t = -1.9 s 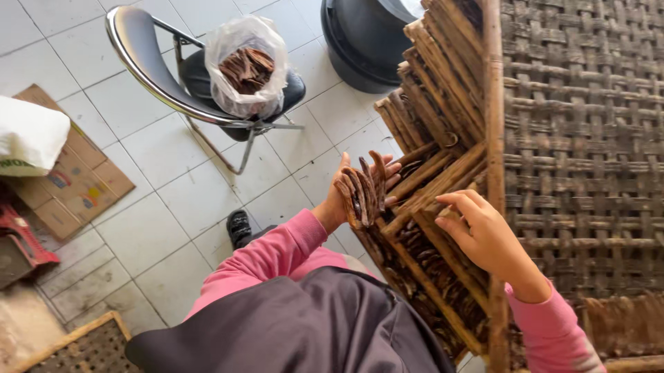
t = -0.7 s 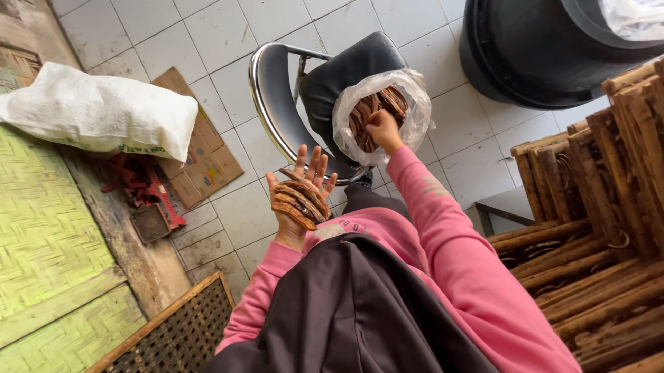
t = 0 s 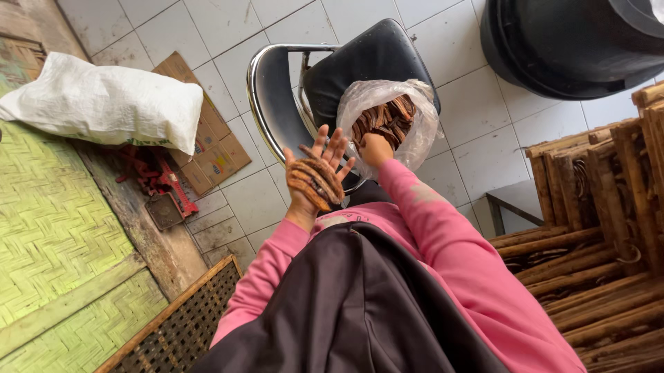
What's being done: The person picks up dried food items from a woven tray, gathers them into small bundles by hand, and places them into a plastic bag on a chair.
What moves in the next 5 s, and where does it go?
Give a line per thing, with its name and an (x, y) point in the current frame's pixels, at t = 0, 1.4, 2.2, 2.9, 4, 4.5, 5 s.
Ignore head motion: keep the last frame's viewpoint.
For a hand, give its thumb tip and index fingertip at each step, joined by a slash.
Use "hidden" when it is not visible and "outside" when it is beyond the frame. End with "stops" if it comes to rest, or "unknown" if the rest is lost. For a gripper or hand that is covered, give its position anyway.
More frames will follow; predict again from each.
bundle of dried banana strips: (314, 180) (305, 187) (328, 180) (313, 181) (345, 176) (340, 185) (340, 183)
left hand: (282, 148)/(325, 127) (268, 151)/(317, 129) (305, 139)/(354, 127) (283, 140)/(332, 123) (323, 135)/(372, 130) (319, 139)/(370, 132) (316, 137)/(365, 127)
right hand: (360, 149)/(362, 144) (363, 158)/(365, 151) (350, 174)/(350, 161) (372, 158)/(376, 151) (354, 180)/(359, 163) (402, 161)/(408, 148) (393, 151)/(397, 144)

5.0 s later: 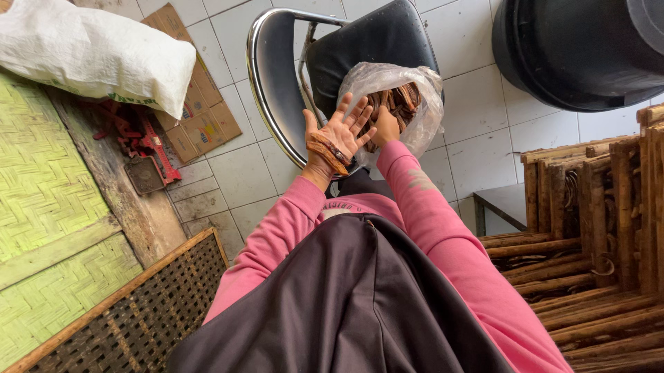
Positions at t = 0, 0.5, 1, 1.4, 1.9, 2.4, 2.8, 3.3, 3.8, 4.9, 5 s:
bundle of dried banana strips: (329, 152) (326, 153) (345, 151) (396, 162) (402, 180) (377, 173) hidden hidden hidden hidden hidden
left hand: (301, 106)/(350, 93) (298, 110)/(346, 94) (318, 115)/(353, 105) (371, 115)/(387, 107) (371, 132)/(366, 115) (239, 218)/(226, 213) (226, 287)/(217, 289) (331, 136)/(321, 118) (517, 244)/(535, 235) outside outside
right hand: (372, 123)/(376, 116) (374, 135)/(375, 131) (347, 155)/(349, 142) (397, 166)/(393, 158) (404, 175)/(406, 169) (378, 169)/(384, 159) (380, 167)/(383, 156) (423, 167)/(434, 153) (526, 372)/outside outside outside

